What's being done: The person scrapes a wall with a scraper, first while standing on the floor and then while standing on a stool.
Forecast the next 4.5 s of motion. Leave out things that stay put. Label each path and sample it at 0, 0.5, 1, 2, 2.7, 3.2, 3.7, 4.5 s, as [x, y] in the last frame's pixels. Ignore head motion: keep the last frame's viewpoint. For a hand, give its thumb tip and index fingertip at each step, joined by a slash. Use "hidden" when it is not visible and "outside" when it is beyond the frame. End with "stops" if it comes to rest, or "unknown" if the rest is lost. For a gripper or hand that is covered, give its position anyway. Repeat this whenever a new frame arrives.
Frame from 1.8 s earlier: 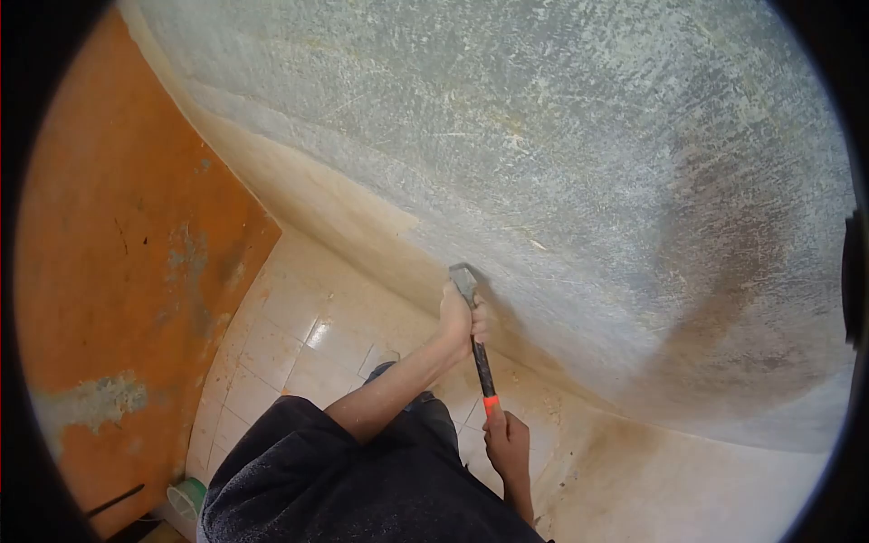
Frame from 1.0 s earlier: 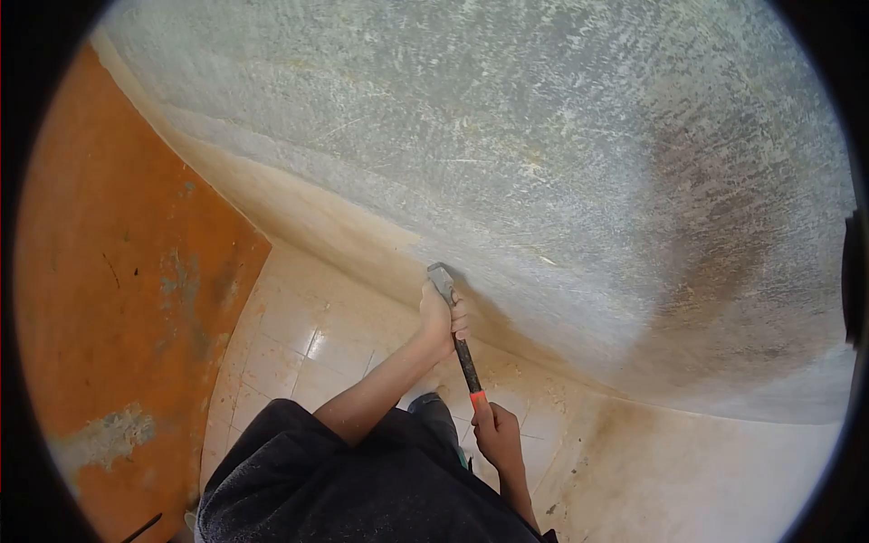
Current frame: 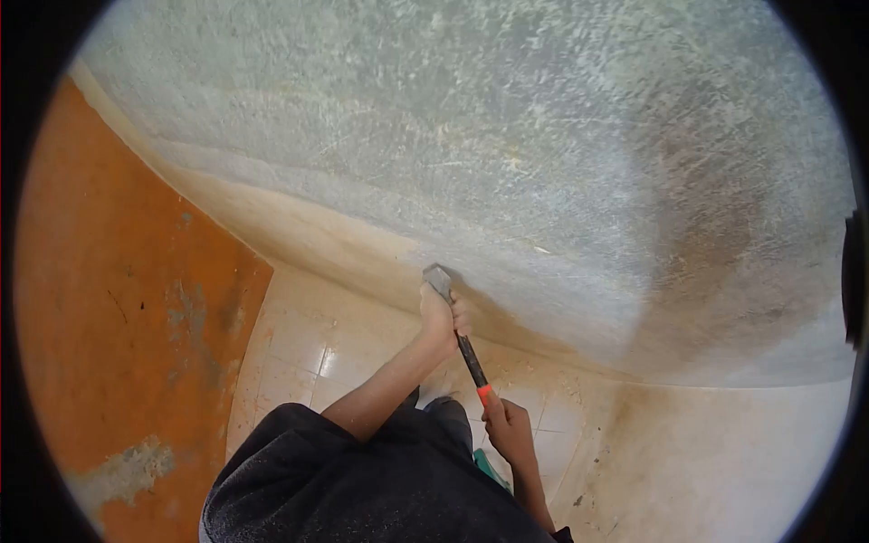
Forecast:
long scraper with black and orange handle: [466, 346] [469, 346] [451, 337] [458, 348] [455, 343] [446, 339] [465, 341] [451, 336]
left hand: [438, 287]/[453, 300] [432, 279]/[452, 296] [416, 276]/[433, 288] [424, 277]/[443, 294] [423, 279]/[436, 291] [413, 273]/[426, 284] [429, 277]/[444, 287] [418, 271]/[429, 281]
right hand: [493, 401]/[487, 425] [495, 393]/[494, 417] [482, 388]/[478, 410] [482, 396]/[478, 421] [480, 391]/[477, 415] [472, 391]/[469, 411] [498, 394]/[492, 417] [488, 390]/[480, 408]

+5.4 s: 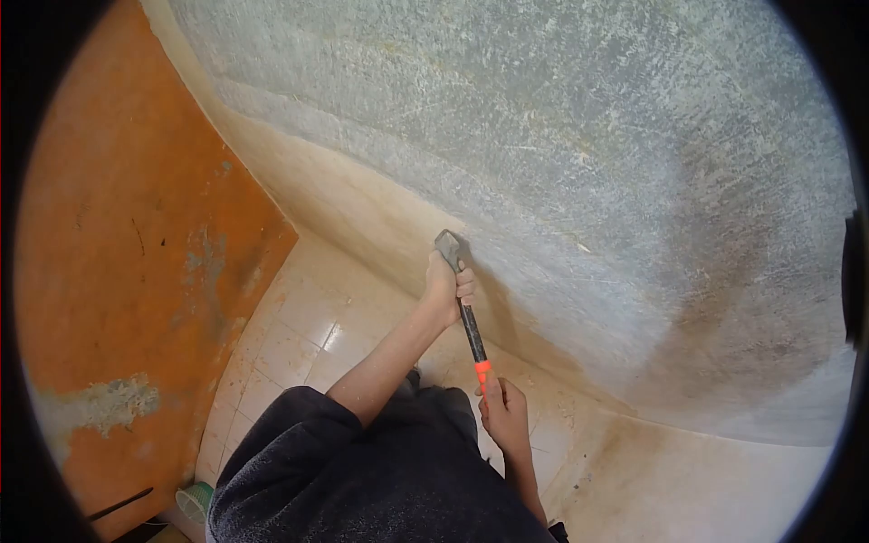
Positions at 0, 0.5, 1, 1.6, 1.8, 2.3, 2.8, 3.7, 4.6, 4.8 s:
long scraper with black and orange handle: [470, 320] [535, 385] [614, 432] [619, 427] [612, 415] [590, 419] [597, 422] [592, 415] [591, 414] [597, 420]
left hand: [446, 252]/[458, 265] [522, 303]/[542, 328] [618, 390]/[617, 396] [616, 394]/[618, 399] [604, 386]/[607, 392] [595, 389]/[594, 397] [599, 391]/[600, 397] [594, 387]/[593, 391] [595, 386]/[595, 391] [599, 389]/[599, 395]
right hand: [489, 380]/[478, 396] [538, 432]/[520, 439] [617, 461]/[600, 468] [623, 448]/[614, 462] [617, 432]/[613, 444] [590, 440]/[582, 457] [598, 441]/[590, 458] [595, 438]/[587, 453] [593, 435]/[586, 454] [595, 441]/[588, 458]

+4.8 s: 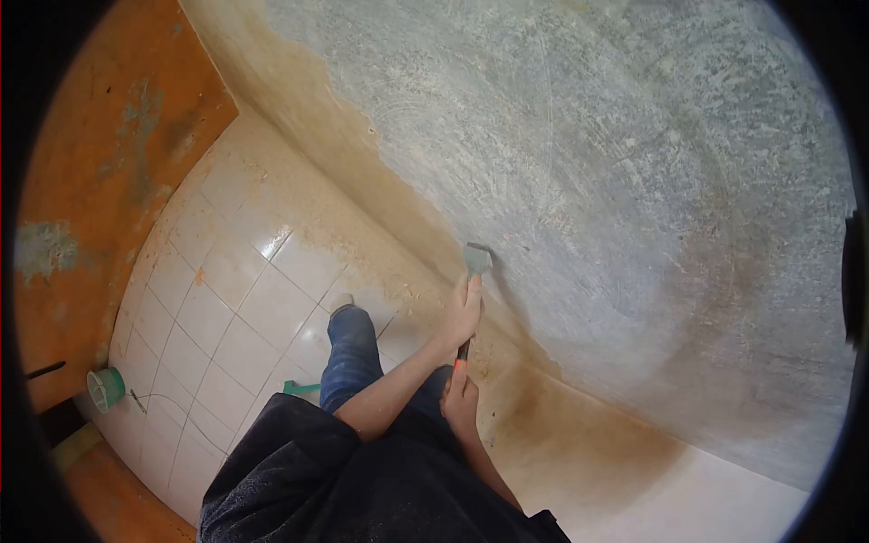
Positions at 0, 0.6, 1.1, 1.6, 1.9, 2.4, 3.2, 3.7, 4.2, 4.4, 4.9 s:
long scraper with black and orange handle: [467, 327] [465, 325] [450, 308] [451, 306] [453, 307] [452, 312] [454, 301] stops
left hand: [472, 272]/[477, 287] [474, 273]/[479, 290] [447, 252]/[452, 264] [452, 251]/[458, 270] [455, 250]/[462, 270] [460, 256]/[464, 275] [451, 250]/[468, 261] [450, 247]/[462, 257] [452, 246]/[465, 256] [448, 241]/[463, 250] [456, 247]/[468, 259]
right hand: [462, 365]/[449, 390] [460, 365]/[444, 390] [450, 350]/[439, 376] [448, 351]/[435, 371] [453, 352]/[442, 375] [444, 355]/[431, 373] [456, 346]/[441, 367] [452, 340]/[438, 363] [455, 342]/[441, 365] [458, 336]/[448, 360] [455, 346]/[443, 366]

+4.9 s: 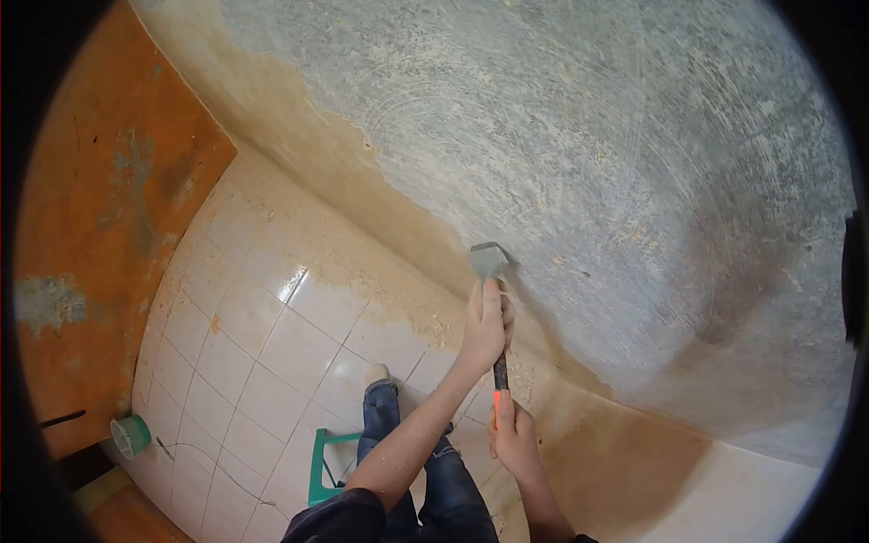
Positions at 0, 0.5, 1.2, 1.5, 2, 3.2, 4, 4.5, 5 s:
long scraper with black and orange handle: [498, 346] [483, 336] [482, 333] [481, 332] [483, 332] [489, 346] [464, 323] [474, 335] [464, 323]
left hand: [492, 280]/[508, 292] [477, 272]/[496, 281] [474, 266]/[493, 276] [477, 269]/[492, 282] [473, 264]/[492, 280] [473, 268]/[496, 294] [439, 239]/[467, 265] [453, 247]/[477, 274] [431, 238]/[457, 262]
right hand: [502, 398]/[489, 421] [496, 387]/[482, 416] [493, 385]/[481, 413] [493, 381]/[483, 411] [496, 383]/[487, 411] [489, 398]/[475, 421] [475, 376]/[466, 402] [484, 389]/[470, 417] [467, 377]/[459, 395]

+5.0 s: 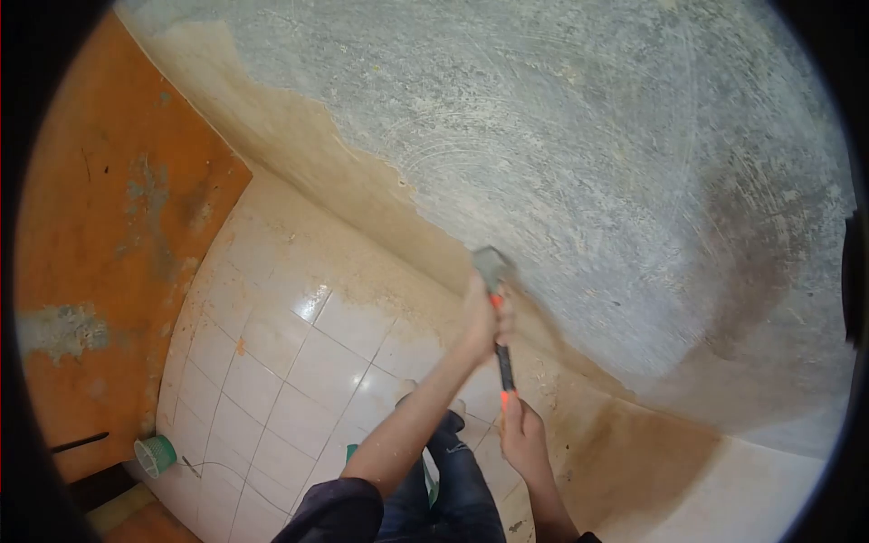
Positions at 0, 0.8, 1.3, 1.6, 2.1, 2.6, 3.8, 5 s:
long scraper with black and orange handle: [502, 349] [481, 339] [497, 353] [498, 351] [468, 327] [451, 317] [430, 309] [424, 290]
left hand: [468, 270]/[494, 292] [457, 263]/[483, 284] [481, 273]/[501, 297] [479, 271]/[499, 296] [443, 249]/[464, 269] [429, 233]/[450, 257] [415, 227]/[436, 249] [397, 206]/[419, 228]
right hand: [506, 398]/[498, 415] [493, 393]/[485, 413] [501, 403]/[488, 427] [503, 402]/[490, 426] [478, 377]/[472, 400] [467, 374]/[460, 393] [437, 372]/[429, 392] [444, 352]/[438, 380]

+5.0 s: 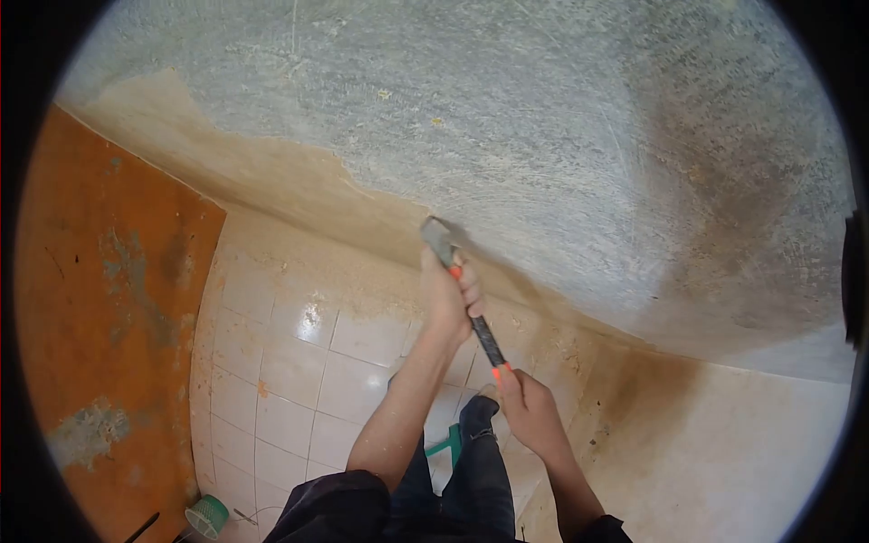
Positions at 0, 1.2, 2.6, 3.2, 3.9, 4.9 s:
long scraper with black and orange handle: [479, 323] [501, 331] [606, 366] [602, 362] [594, 362] [603, 368]
left hand: [427, 241]/[458, 261] [458, 256]/[483, 278] [581, 319]/[602, 333] [577, 318]/[600, 331] [566, 314]/[589, 329] [577, 315]/[600, 333]
right hand: [513, 377]/[508, 400] [522, 377]/[520, 391] [613, 396]/[607, 416] stops

